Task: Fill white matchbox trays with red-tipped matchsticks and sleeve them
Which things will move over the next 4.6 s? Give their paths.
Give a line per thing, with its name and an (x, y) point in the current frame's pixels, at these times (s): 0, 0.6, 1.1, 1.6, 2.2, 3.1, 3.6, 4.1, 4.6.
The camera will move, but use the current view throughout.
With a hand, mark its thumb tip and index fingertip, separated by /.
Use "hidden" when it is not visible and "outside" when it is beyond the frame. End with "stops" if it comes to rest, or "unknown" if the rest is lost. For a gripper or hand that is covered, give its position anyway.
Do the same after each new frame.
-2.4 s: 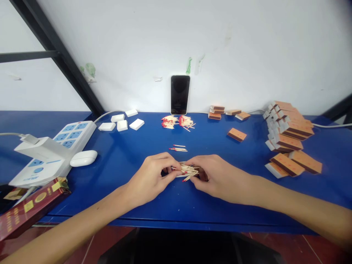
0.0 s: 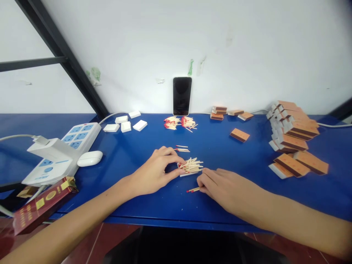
bunch of red-tipped matchsticks: (190, 166) (187, 168) (188, 169) (185, 169) (189, 172) (189, 174) stops
left hand: (185, 171)/(188, 166) (186, 178)/(186, 164) (183, 175)/(189, 167) (186, 170)/(189, 167) (182, 170)/(184, 171) (182, 170)/(188, 169) (185, 173)/(188, 170) (181, 175)/(190, 172) (179, 173)/(191, 172)
right hand: (200, 187)/(204, 189) (203, 163)/(198, 167) (196, 172)/(184, 166) (197, 174)/(188, 172) (201, 179)/(186, 171) (200, 181)/(192, 174) (200, 176)/(192, 178) (203, 180)/(195, 180) (198, 179)/(194, 176)

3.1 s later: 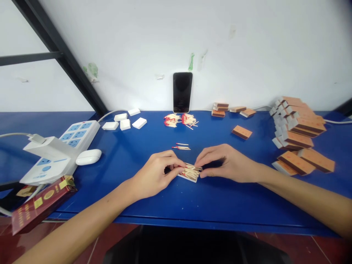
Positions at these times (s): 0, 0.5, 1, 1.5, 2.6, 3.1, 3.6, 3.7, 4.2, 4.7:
left hand: (183, 168)/(189, 167) (186, 171)/(189, 169) (182, 173)/(191, 170) (180, 172)/(192, 170) (182, 179)/(193, 174) (189, 175)/(192, 175) (188, 175)/(192, 175) (187, 170)/(192, 173) (185, 178)/(191, 172) (186, 179)/(191, 174)
right hand: (202, 180)/(193, 173) (202, 174)/(193, 177) (204, 179)/(196, 178) (199, 178)/(195, 175) (194, 177)/(193, 177) (195, 175)/(193, 179) (194, 172)/(193, 172) (194, 170)/(192, 171) (193, 173)/(194, 176) (186, 148)/(182, 145)

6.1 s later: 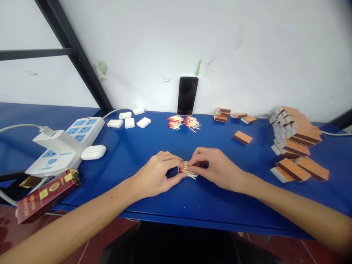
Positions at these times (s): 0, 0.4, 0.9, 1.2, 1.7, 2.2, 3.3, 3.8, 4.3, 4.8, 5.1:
white matchbox tray: (188, 172) (187, 172) (185, 166) (184, 161) (184, 166) hidden hidden hidden hidden hidden hidden
bunch of red-tipped matchsticks: (187, 169) (187, 170) (186, 165) (184, 161) (183, 166) hidden hidden hidden hidden hidden hidden
orange matchbox sleeve: (243, 138) (243, 138) (222, 155) (204, 170) (200, 165) (228, 154) (273, 149) stops
orange matchbox sleeve: (220, 118) (220, 118) (220, 118) (220, 118) (220, 118) (220, 118) (221, 118) (224, 125) (227, 135) stops
bunch of red-tipped matchsticks: hidden hidden hidden hidden hidden hidden hidden (174, 124) (180, 140) (186, 147) (185, 147)
left hand: (186, 175)/(186, 171) (184, 168)/(185, 167) (183, 172)/(188, 159) (184, 169)/(185, 153) (186, 176)/(189, 163) (169, 148)/(172, 136) (181, 141)/(185, 138) (173, 128)/(172, 127) (178, 142)/(178, 144) (184, 147)/(185, 149) (183, 144)/(185, 144)
right hand: (188, 168)/(186, 171) (188, 171)/(187, 173) (230, 148)/(224, 146) (204, 176)/(194, 163) (197, 174)/(190, 162) (233, 159)/(221, 154) (218, 125)/(218, 120) (218, 133)/(218, 130) (185, 138)/(183, 137) (190, 148)/(190, 150) (190, 146)/(190, 148)

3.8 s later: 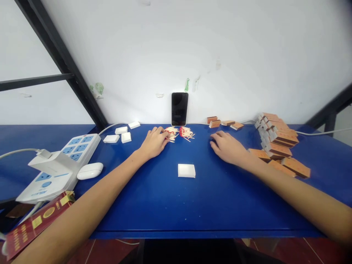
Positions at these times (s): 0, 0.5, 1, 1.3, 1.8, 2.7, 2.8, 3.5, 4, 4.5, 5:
orange matchbox sleeve: (216, 134) (219, 143) (219, 143) (219, 143) (219, 143) (219, 143) (219, 143) hidden hidden hidden hidden
bunch of red-tipped matchsticks: (170, 136) (177, 150) (183, 157) (182, 157) (184, 157) (183, 160) stops
left hand: (169, 140)/(169, 139) (175, 153)/(175, 154) (181, 158)/(183, 159) (180, 154)/(182, 154) (178, 160)/(178, 158) (177, 149)/(176, 151) (171, 146)/(175, 145) (182, 150)/(181, 152) (180, 151)/(180, 153) (177, 144)/(177, 144) (171, 146)/(173, 148)
right hand: (212, 141)/(211, 138) (181, 148)/(179, 148) (186, 158)/(187, 159) (186, 156)/(187, 158) (189, 152)/(189, 154) (186, 156)/(187, 158) (187, 156)/(187, 157) (189, 145)/(190, 147) (186, 140)/(187, 142) (192, 140)/(190, 140) (190, 137)/(191, 138)

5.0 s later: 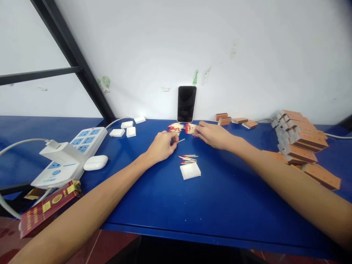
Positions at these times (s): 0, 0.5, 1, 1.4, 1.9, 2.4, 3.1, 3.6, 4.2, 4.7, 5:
left hand: (175, 143)/(178, 145) (180, 147)/(180, 145) (182, 149)/(181, 150) (170, 138)/(173, 137) (169, 137)/(171, 136) (170, 137)/(171, 135) (170, 138)/(174, 134) (173, 140)/(173, 138) (174, 137)/(175, 136) (177, 135)/(177, 138) (189, 148)/(189, 153)
right hand: (196, 134)/(197, 135) (188, 143)/(190, 147) (200, 135)/(197, 134) (197, 135)/(197, 136) (195, 135)/(199, 137) (193, 142)/(195, 143) (193, 152)/(195, 155) (195, 143)/(195, 146) (196, 141)/(196, 144) (193, 133)/(193, 134) (193, 133)/(193, 135)

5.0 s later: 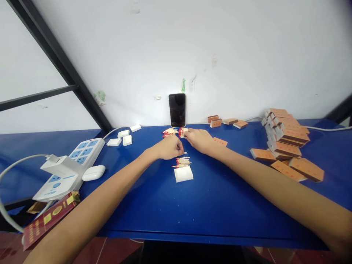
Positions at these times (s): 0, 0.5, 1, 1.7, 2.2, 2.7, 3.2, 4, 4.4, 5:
left hand: (182, 152)/(183, 157) (167, 137)/(168, 136) (168, 137)/(168, 137) (165, 142)/(165, 143) (179, 150)/(183, 150) (161, 141)/(162, 142) (166, 143)/(165, 145) (160, 147)/(163, 148) (162, 147)/(165, 149) (178, 153)/(180, 155)
right hand: (186, 137)/(187, 139) (187, 137)/(187, 140) (182, 153)/(183, 156) (182, 145)/(180, 144) (184, 150)/(182, 150) (183, 155)/(183, 158) (179, 136)/(178, 135) (181, 151)/(181, 153) (184, 154)/(185, 156) (188, 147)/(185, 148)

